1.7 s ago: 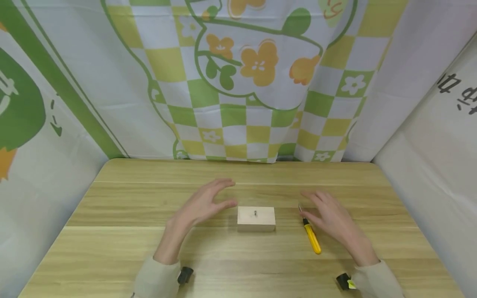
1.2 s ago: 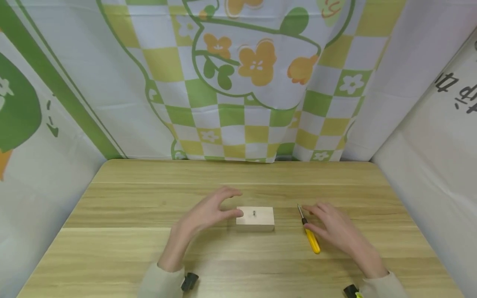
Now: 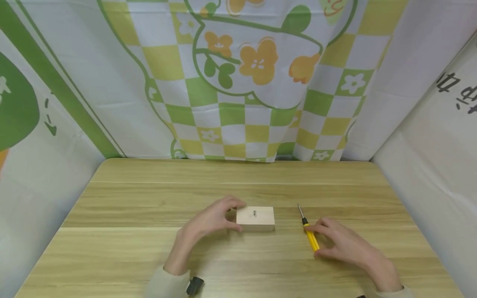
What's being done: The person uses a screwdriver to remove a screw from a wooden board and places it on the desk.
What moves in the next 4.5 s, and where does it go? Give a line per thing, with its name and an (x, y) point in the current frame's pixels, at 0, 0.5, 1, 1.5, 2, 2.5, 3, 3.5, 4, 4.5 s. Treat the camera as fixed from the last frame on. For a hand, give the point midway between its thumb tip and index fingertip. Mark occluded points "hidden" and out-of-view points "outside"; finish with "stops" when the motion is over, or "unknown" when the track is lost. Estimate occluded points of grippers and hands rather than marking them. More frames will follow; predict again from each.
yellow-handled screwdriver: (309, 231) (309, 231) (309, 231) (306, 228) (307, 222) (305, 215) (297, 207) (280, 198) (262, 197) (259, 195)
right hand: (301, 238) (301, 243) (301, 244) (299, 238) (300, 225) (297, 216) (288, 207) (272, 197) (255, 194) (250, 191)

